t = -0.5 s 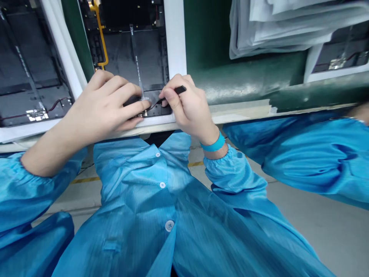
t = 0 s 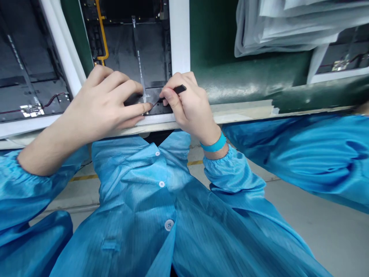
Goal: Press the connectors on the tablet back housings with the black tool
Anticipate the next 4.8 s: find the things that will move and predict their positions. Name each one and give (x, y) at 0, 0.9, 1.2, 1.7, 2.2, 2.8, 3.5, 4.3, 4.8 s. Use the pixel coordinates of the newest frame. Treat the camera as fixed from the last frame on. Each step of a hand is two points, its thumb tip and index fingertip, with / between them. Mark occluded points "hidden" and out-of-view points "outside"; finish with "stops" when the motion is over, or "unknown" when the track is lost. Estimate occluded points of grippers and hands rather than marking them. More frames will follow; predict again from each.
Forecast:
black tweezers tool: (167, 95) (178, 87) (175, 88) (177, 87) (178, 88) (174, 89) (182, 86) (213, 107) (156, 155)
black tablet back housing on white sheet: (130, 42) (130, 42) (130, 42) (130, 42) (130, 42) (130, 42) (130, 42) (130, 42) (127, 78)
left hand: (141, 116)/(148, 106) (143, 117)/(148, 108) (145, 115)/(154, 103) (147, 113)/(160, 100) (154, 110)/(150, 105) (149, 109)/(155, 97) (153, 111)/(156, 103) (145, 63)/(148, 38) unknown
right hand: (163, 90)/(161, 103) (174, 79)/(164, 95) (173, 81)/(162, 94) (174, 76)/(168, 95) (174, 78)/(161, 93) (170, 78)/(160, 95) (183, 70)/(168, 92) (227, 86)/(199, 112) (154, 144)/(136, 151)

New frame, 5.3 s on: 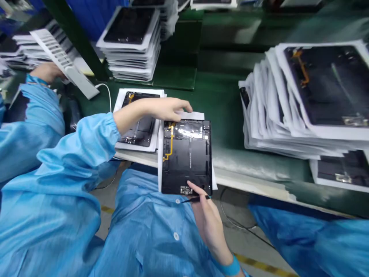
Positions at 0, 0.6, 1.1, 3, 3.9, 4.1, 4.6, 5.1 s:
black tweezers tool: (193, 199) (141, 173) (164, 144) (190, 140) (343, 185) (336, 189) (318, 199) (187, 179)
black tablet back housing on white sheet: (186, 157) (133, 117) stops
black tablet back housing on white sheet: (332, 85) (332, 85) (332, 85) (332, 85) (312, 91) (329, 92) (287, 116) (188, 134)
left hand: (178, 119)/(191, 115) (127, 91)/(131, 90) (120, 95)/(117, 83) (150, 75)/(146, 74) (282, 40)/(267, 52) (279, 43)/(264, 55) (238, 71)/(234, 77) (186, 108)/(183, 103)
right hand: (202, 191)/(187, 182) (143, 162)/(131, 164) (166, 130)/(158, 131) (187, 124)/(178, 130) outside/(331, 172) outside (344, 182)/(306, 163) (193, 170)/(179, 162)

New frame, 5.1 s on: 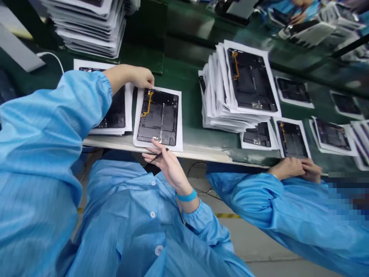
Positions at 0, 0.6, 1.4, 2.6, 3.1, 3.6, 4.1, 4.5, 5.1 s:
black tweezers tool: (159, 155) (175, 127) (184, 134) (177, 137) stops
left hand: (155, 92)/(152, 88) (159, 143)/(161, 138) (160, 142)/(163, 139) (156, 143)/(163, 143) (158, 142)/(162, 143) (158, 143)/(163, 142) (157, 141)/(164, 142) (158, 143)/(160, 140) (159, 143)/(162, 139)
right hand: (163, 145)/(151, 142) (175, 121)/(170, 130) (182, 130)/(176, 137) (178, 133)/(169, 141) stops

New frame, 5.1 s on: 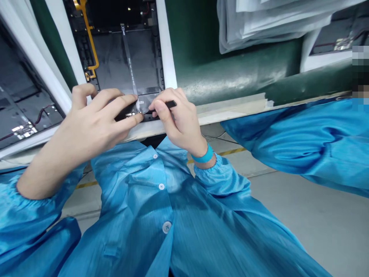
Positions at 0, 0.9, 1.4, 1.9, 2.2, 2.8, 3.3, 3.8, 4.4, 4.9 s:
black tweezers tool: (160, 109) (158, 109) (161, 104) (158, 104) (161, 101) (170, 92) (176, 92) (176, 89) (142, 166) (153, 157)
black tablet back housing on white sheet: (120, 52) (120, 52) (120, 52) (120, 52) (120, 52) (120, 52) (120, 52) (120, 52) (122, 73) (102, 91)
left hand: (136, 126)/(138, 115) (135, 126)/(137, 116) (133, 123)/(137, 115) (131, 121)/(140, 119) (132, 121)/(140, 119) (137, 122)/(144, 114) (144, 121)/(155, 106) (147, 118)/(149, 107) (73, 10)/(69, 3) outside/(57, 19)
right hand: (157, 105)/(149, 113) (153, 109)/(148, 114) (156, 98)/(150, 110) (152, 100)/(149, 110) (157, 96)/(153, 107) (169, 81)/(161, 97) (176, 78)/(162, 97) (176, 76)/(164, 100) (143, 156)/(134, 168) (155, 150)/(144, 141)

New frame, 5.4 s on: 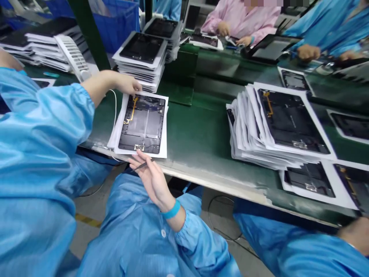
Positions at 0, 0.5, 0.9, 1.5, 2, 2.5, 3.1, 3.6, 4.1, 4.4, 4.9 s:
black tweezers tool: (144, 164) (168, 179) (196, 188) (252, 192) (311, 177) (199, 188) (224, 169) (214, 166) (215, 166) (217, 168) (210, 168)
black tablet back housing on white sheet: (142, 124) (140, 125) (169, 138) stops
black tablet back housing on white sheet: (292, 121) (292, 121) (292, 121) (290, 114) (292, 122) (196, 146) (193, 140) stops
left hand: (145, 92)/(141, 91) (150, 98)/(144, 97) (234, 84)/(231, 87) (260, 80)/(265, 74) (254, 93)/(249, 95) (187, 114)/(189, 118) (193, 155)/(191, 151) (184, 174)/(192, 171) (184, 172)/(192, 171) (183, 173)/(192, 171) (186, 173)/(191, 173)
right hand: (148, 156)/(137, 153) (175, 167)/(156, 168) (209, 178)/(181, 183) (275, 187)/(238, 186) (350, 168)/(307, 160) (209, 181)/(183, 171) (229, 167)/(211, 169) (218, 160)/(207, 166) (216, 161)/(207, 167) (218, 163)/(207, 169) (210, 163)/(201, 169)

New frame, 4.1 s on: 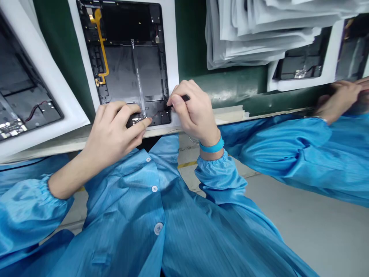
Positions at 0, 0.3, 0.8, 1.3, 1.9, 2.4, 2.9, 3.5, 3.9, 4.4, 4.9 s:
black tweezers tool: (176, 103) (179, 107) (169, 111) (166, 115) (167, 113) (166, 112) (167, 112) (165, 114) (165, 113) (163, 114) (170, 104)
right hand: (175, 94)/(168, 107) (178, 97)/(167, 112) (165, 103)/(159, 116) (162, 109)/(156, 120) (164, 109)/(157, 117) (163, 110)/(155, 115) (165, 111)/(156, 117) (163, 112)/(156, 117) (161, 112)/(155, 118) (160, 113)/(153, 118) (165, 100)/(159, 110)

